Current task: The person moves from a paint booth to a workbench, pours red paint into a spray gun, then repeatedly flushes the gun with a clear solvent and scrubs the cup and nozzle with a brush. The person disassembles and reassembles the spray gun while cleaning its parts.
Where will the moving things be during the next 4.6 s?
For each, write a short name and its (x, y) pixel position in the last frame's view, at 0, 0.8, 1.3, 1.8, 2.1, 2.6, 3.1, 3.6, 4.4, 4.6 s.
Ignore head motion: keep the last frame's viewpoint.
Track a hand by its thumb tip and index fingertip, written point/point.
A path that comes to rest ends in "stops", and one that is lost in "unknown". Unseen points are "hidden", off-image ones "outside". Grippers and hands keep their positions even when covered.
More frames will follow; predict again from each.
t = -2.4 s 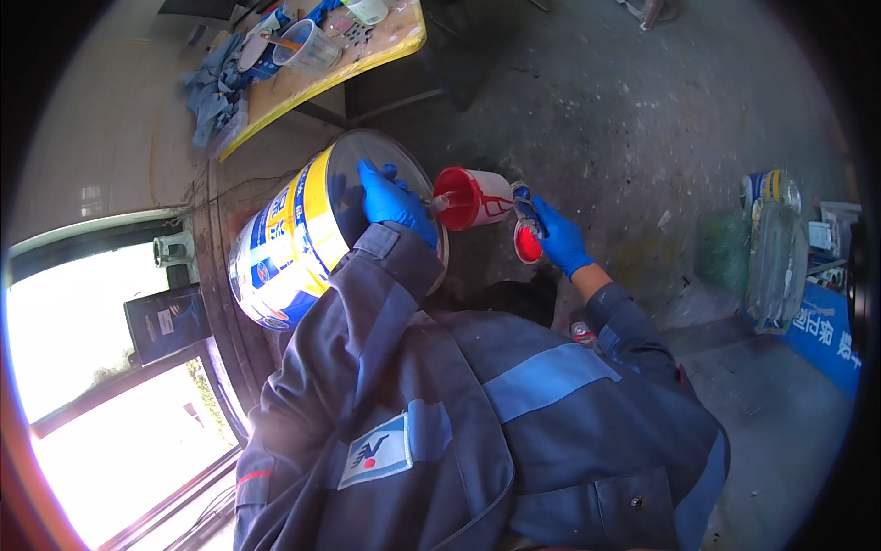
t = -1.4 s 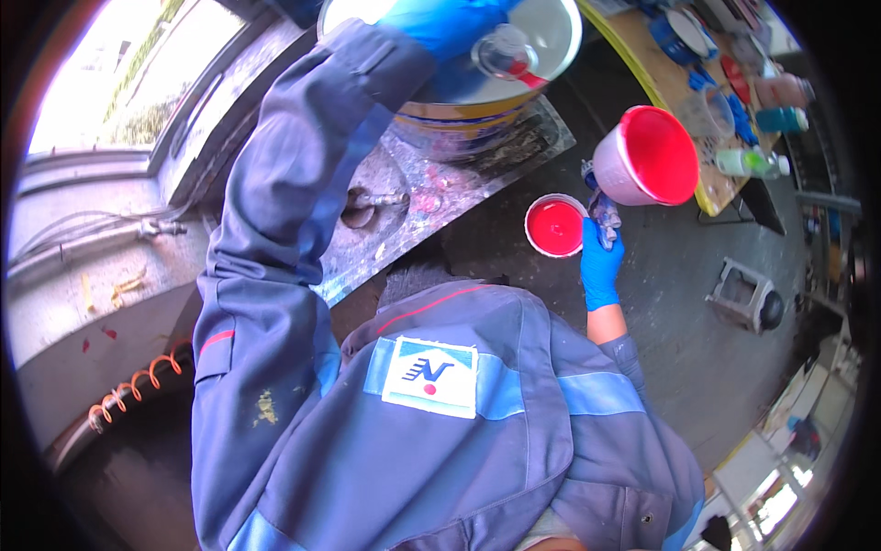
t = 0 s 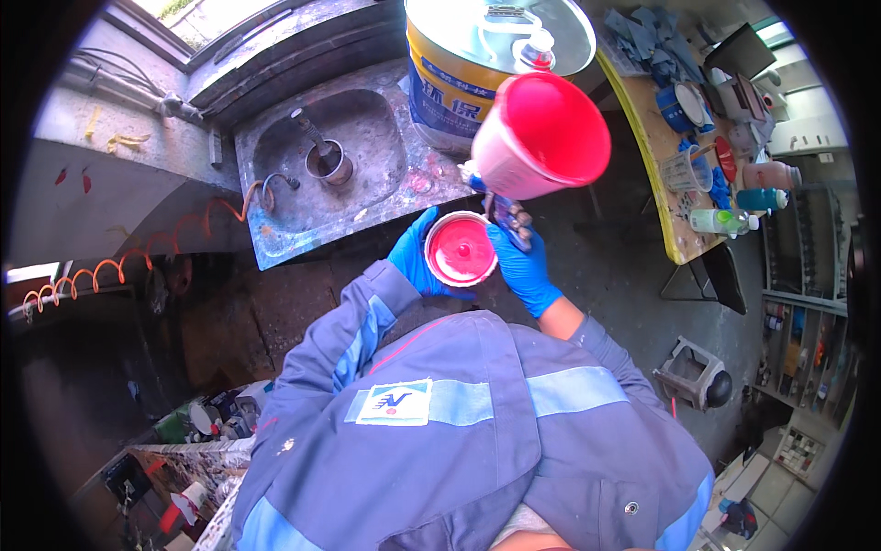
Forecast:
spray gun with paint cup: (520, 158) (390, 174) (359, 186) (333, 189) (340, 189) (350, 188) (360, 176) (348, 187) (348, 139) (336, 114)
round paint cup lid: (461, 249) (361, 105) (327, 141) (293, 129) (303, 123) (304, 126) (316, 130) (298, 127) (223, 67) (232, 39)
left hand: (424, 209)/(467, 225) (404, 137)/(341, 66) (331, 197)/(348, 84) (308, 174)/(289, 80) (328, 174)/(310, 58) (334, 178)/(289, 39) (346, 180)/(289, 55) (334, 176)/(276, 54) (237, 116)/outside (238, 81)/outside
right hand: (490, 228)/(497, 212) (412, 219)/(415, 184) (394, 227)/(384, 194) (381, 230)/(365, 201) (382, 229)/(367, 202) (358, 198)/(366, 182) (359, 193)/(365, 174) (349, 196)/(360, 188) (327, 180)/(319, 151) (324, 168)/(318, 140)

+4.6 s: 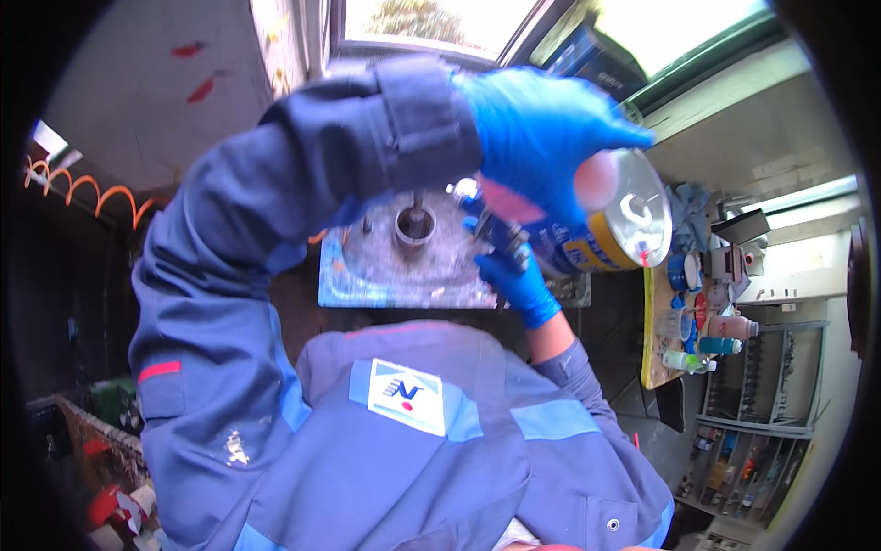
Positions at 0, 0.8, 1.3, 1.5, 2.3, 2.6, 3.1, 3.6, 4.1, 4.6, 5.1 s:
spray gun with paint cup: (507, 220) (573, 176) (579, 97) (586, 48) outside outside outside outside outside outside (543, 16)
round paint cup lid: (592, 179) (633, 137) (670, 68) (715, 40) outside (735, 0) outside outside outside outside outside
orange coiled air hose: (110, 200) (177, 221) (146, 202) (180, 190) (205, 168) (196, 168) (208, 155) (198, 172) (201, 169) (188, 175) (184, 189)
left hand: (587, 223)/(639, 141) (390, 235)/(373, 228) (367, 194)/(361, 194) (407, 197)/(408, 193) (485, 154)/(489, 172) (503, 152)/(489, 160) (530, 121)/(482, 80) (511, 114)/(508, 111) (510, 117)/(510, 116) (519, 101)/(510, 103) (515, 146)/(509, 155)
right hand: (477, 259)/(476, 230) (530, 231)/(523, 220) (534, 151)/(522, 129) (519, 100)/(504, 83) (494, 23)/outside (518, 39)/(500, 26) (515, 14)/(517, 8) (499, 20)/(500, 17) (488, 33)/(489, 19) (499, 24)/(496, 18) (501, 63)/(500, 46)

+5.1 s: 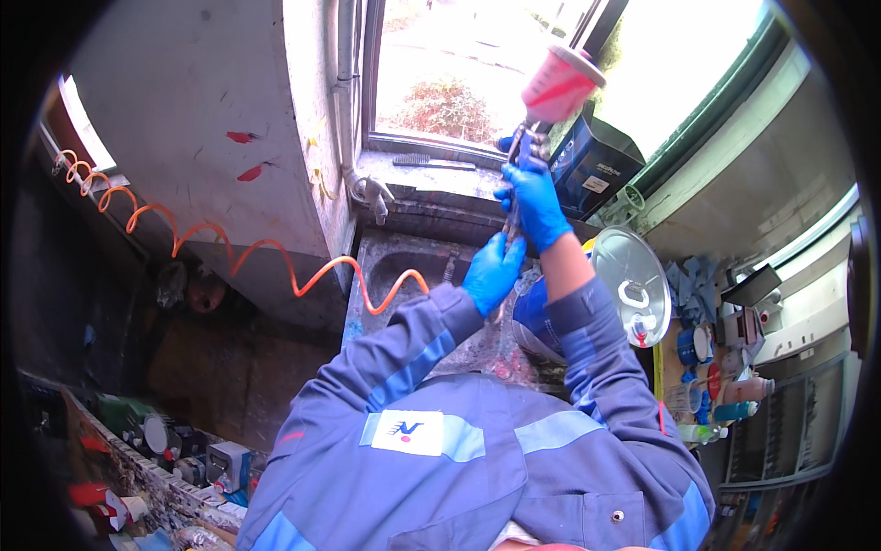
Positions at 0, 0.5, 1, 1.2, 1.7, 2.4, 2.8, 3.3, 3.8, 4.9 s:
spray gun with paint cup: (541, 117) (580, 152) (571, 144) (565, 150) (518, 237) (482, 289) (471, 286) (492, 305) (516, 375) (245, 333)
round paint cup lid: (577, 66) (663, 133) (658, 127) (649, 129) (544, 188) (500, 240) (468, 245) (426, 265) (419, 289) (223, 407)
orange coiled air hose: (231, 255) (256, 248) (266, 239) (265, 241) (228, 285) (188, 244) stops
left hand: (518, 243)/(514, 251) (498, 278)/(493, 271) (487, 275)/(486, 279) (478, 279)/(482, 291) (401, 313)/(401, 311) (507, 264)/(505, 201) (494, 260)/(461, 218) (445, 227)/(440, 240) (438, 273)/(411, 253) (197, 411)/(207, 398)
right hand: (505, 166)/(505, 149) (519, 191)/(510, 181) (511, 177)/(493, 166) (503, 187)/(483, 175) (488, 286)/(489, 277) (489, 327)/(487, 299) (486, 327)/(490, 300) (490, 351)/(498, 323) (506, 405)/(512, 391) (287, 360)/(273, 342)

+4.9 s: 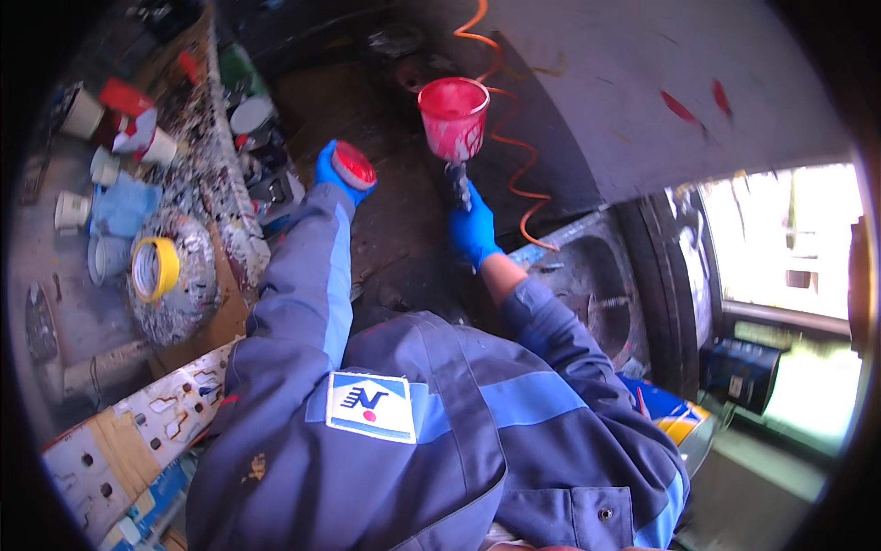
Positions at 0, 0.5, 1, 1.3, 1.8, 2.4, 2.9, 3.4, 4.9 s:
spray gun with paint cup: (454, 145) (427, 110) (432, 115) (436, 118) (436, 93) (431, 75) (430, 71) (414, 107) (569, 479)
round paint cup lid: (354, 165) (325, 168) (307, 205) (304, 198) (303, 201) (302, 205) (300, 209) (299, 193) (525, 465)
left hand: (331, 142)/(347, 142) (304, 148)/(317, 149) (284, 196)/(302, 194) (284, 190)/(301, 190) (278, 196)/(294, 195) (278, 200)/(293, 199) (274, 205)/(289, 201) (274, 180)/(294, 179) (562, 455)/(551, 465)
right hand: (460, 204)/(464, 178) (433, 147)/(435, 141) (438, 144)/(441, 143) (442, 147)/(444, 147) (456, 111)/(458, 110) (450, 77)/(455, 78) (447, 83)/(452, 83) (403, 141)/(413, 133) (530, 482)/(548, 480)

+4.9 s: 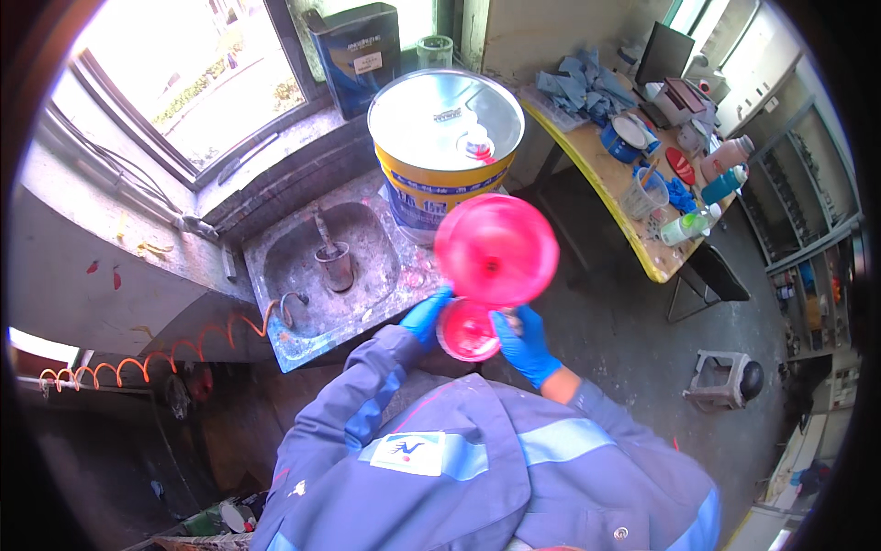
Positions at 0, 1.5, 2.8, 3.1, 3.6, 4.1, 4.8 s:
large blue and yellow solvent can: (443, 149) (451, 146) (535, 275) (536, 279) (537, 231) (449, 153) (432, 159)
spray gun with paint cup: (498, 264) (595, 284) (555, 369) (547, 373) (549, 313) (537, 275) (523, 250)
round paint cup lid: (469, 329) (535, 303) (535, 408) (529, 412) (525, 352) (498, 316) (470, 316)
left hand: (454, 286)/(476, 293) (444, 131)/(473, 106) (587, 304)/(580, 307) (585, 318)/(579, 324) (568, 211)/(573, 209) (461, 105)/(465, 102) (373, 251)/(388, 259)
right hand: (495, 319)/(500, 291) (561, 309)/(584, 302) (551, 414)/(574, 401) (543, 416)/(566, 403) (544, 353)/(567, 338) (519, 312)/(539, 294) (489, 302)/(502, 277)

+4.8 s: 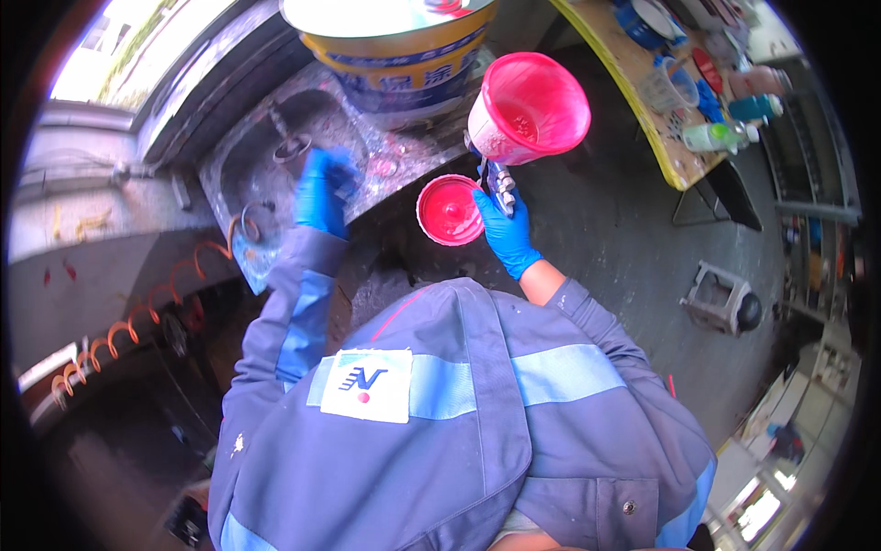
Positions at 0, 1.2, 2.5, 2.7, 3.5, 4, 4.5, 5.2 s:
spray gun with paint cup: (516, 131) (327, 166) (321, 156) (325, 121) (345, 120) (339, 126) (324, 112) (346, 122)
round paint cup lid: (452, 209) (231, 150) (250, 133) (298, 76) (330, 56) (321, 67) (309, 48) (335, 60)
paint-stained cleaning brush: (281, 127) (281, 127) (281, 127) (281, 127) (281, 146) (315, 166) (275, 151) (289, 133)
left hand: (324, 145)/(345, 151) (263, 159)/(195, 130) (251, 174)/(270, 86) (202, 80)/(204, 70) (284, 165)/(289, 159) (308, 168)/(296, 157) (299, 165)/(283, 152) (302, 133)/(296, 132)
right hand: (474, 193)/(490, 163) (350, 212)/(352, 171) (346, 201)/(333, 166) (357, 181)/(360, 169) (354, 192)/(359, 187) (352, 193)/(356, 189) (336, 177)/(337, 170) (356, 190)/(365, 190)

